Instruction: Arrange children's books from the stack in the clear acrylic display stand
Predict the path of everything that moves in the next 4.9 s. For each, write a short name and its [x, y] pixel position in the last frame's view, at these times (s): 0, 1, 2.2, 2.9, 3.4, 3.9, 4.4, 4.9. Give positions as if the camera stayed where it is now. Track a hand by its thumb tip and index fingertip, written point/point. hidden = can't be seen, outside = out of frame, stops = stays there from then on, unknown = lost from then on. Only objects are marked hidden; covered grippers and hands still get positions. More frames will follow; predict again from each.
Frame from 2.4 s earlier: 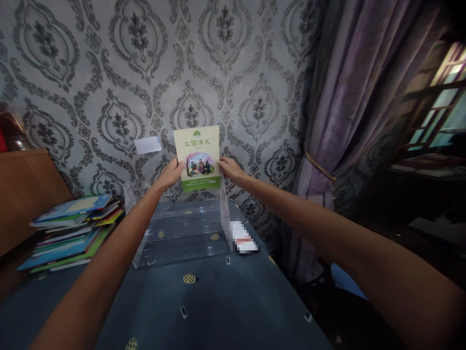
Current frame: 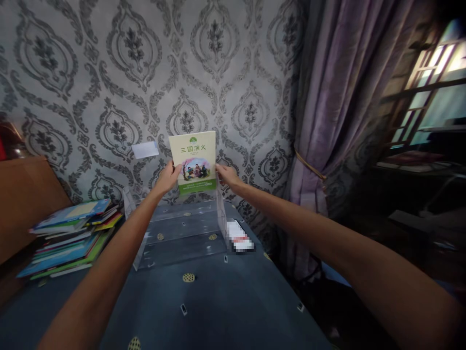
left hand: [181, 165]/[179, 165] [181, 172]/[178, 170] [130, 260]/[133, 249] [131, 263]/[131, 256] [132, 263]/[131, 255] [120, 248]/[125, 246] [103, 216]/[102, 210] [93, 216]/[96, 212]
right hand: [213, 164]/[212, 172] [217, 168]/[214, 174] [189, 272]/[181, 271] [183, 286]/[178, 284] [177, 291]/[174, 292] [143, 311]/[136, 313] [147, 303]/[137, 308] [146, 304]/[137, 308]

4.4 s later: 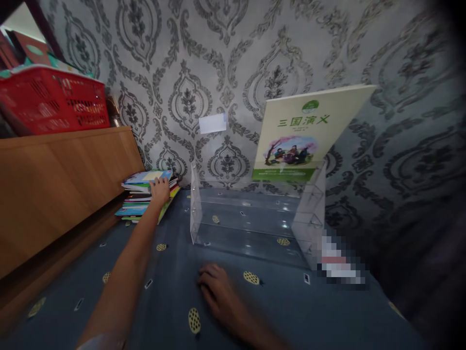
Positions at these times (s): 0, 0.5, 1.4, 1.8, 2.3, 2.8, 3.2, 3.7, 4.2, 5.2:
light blue book with yellow panel: [148, 178] [148, 179] [139, 192] [139, 205] [142, 250] [145, 251] [152, 265] [172, 280] [223, 311] [258, 327]
left hand: [168, 187]/[167, 181] [161, 184]/[163, 181] [145, 210]/[150, 202] [143, 228]/[148, 217] [146, 278]/[150, 267] [130, 242]/[127, 238] [136, 255]/[133, 247] [154, 268]/[150, 258] [190, 284]/[186, 278] [236, 275]/[238, 272]
right hand: [206, 285]/[196, 285] [205, 285]/[196, 286] [203, 285]/[195, 288] [202, 286]/[194, 289] [201, 286]/[193, 288] [201, 287]/[193, 287] [205, 281]/[197, 275] [218, 279]/[210, 268] [261, 293]/[250, 277] [278, 301]/[266, 285]

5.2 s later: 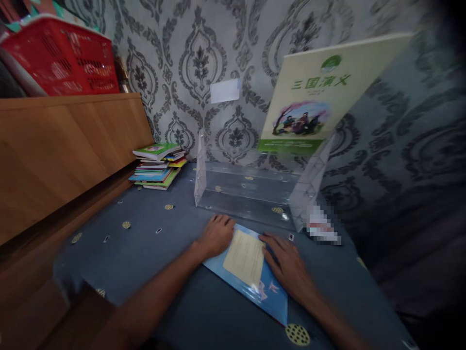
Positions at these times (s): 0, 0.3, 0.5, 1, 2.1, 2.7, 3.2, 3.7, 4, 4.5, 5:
light blue book with yellow panel: [245, 259] [245, 257] [245, 259] [243, 258] [251, 282] [258, 283] [257, 283] [257, 282] [257, 282] [226, 267] [228, 260]
left hand: [232, 229]/[234, 227] [232, 229]/[235, 227] [233, 229]/[234, 226] [232, 228]/[235, 224] [229, 258]/[232, 249] [258, 260]/[261, 246] [250, 242]/[256, 235] [249, 241]/[255, 237] [250, 242]/[255, 236] [245, 233]/[245, 230] [276, 287]/[271, 264]
right hand: [264, 248]/[257, 238] [265, 248]/[257, 238] [264, 248]/[257, 239] [264, 247]/[256, 238] [287, 305]/[280, 283] [305, 334]/[290, 320] [257, 254]/[249, 240] [274, 245]/[267, 235] [274, 245]/[268, 236] [282, 251]/[274, 250] [286, 245]/[280, 253]

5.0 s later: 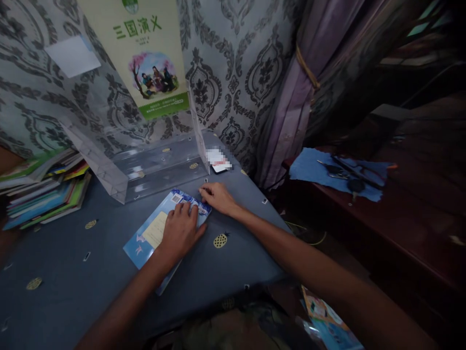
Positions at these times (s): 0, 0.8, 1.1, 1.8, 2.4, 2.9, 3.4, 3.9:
light blue book with yellow panel: [164, 231] [164, 232] [163, 231] [162, 225] [162, 225] [165, 224] [168, 231] [175, 233]
left hand: [203, 223]/[196, 210] [202, 218]/[197, 209] [202, 221]/[199, 210] [200, 216]/[198, 205] [200, 215]/[198, 205] [200, 214]/[197, 206] [170, 204]/[169, 205] [156, 205]/[155, 212]
right hand: [199, 190]/[199, 198] [200, 186]/[200, 195] [198, 192]/[198, 200] [200, 190]/[200, 198] [206, 183]/[202, 186] [208, 186]/[201, 191] [201, 199]/[201, 204] [196, 193]/[193, 195]

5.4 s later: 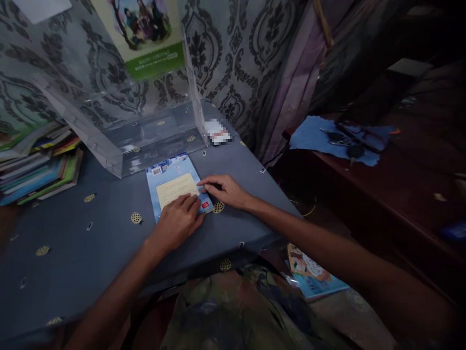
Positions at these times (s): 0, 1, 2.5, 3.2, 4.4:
left hand: [201, 213]/[200, 205] [191, 203]/[195, 203] [164, 174]/[167, 168] [156, 176]/[153, 177] [192, 163]/[192, 158]
right hand: [205, 186]/[195, 186] [205, 192]/[198, 193] [201, 221]/[189, 221] [217, 197]/[208, 197] [209, 159]/[200, 151]

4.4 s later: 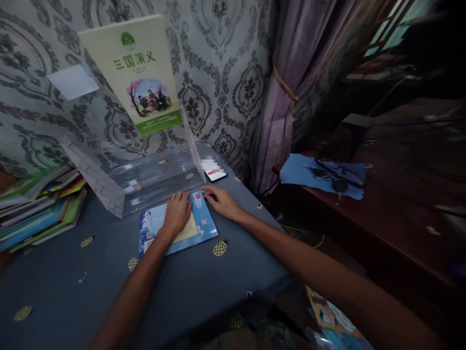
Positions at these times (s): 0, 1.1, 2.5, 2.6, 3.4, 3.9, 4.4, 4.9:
light blue book with yellow panel: [177, 225] [177, 226] [187, 229] stops
left hand: [191, 200]/[191, 195] [193, 204]/[197, 198] [177, 223]/[179, 210] [177, 221]/[179, 208] [206, 253]/[208, 243] [185, 248]/[186, 236] [159, 231]/[166, 221] [159, 236]/[186, 232]
right hand: [207, 197]/[199, 189] [206, 198]/[197, 187] [200, 205]/[194, 200] [201, 205]/[194, 199] [201, 207]/[195, 204] stops

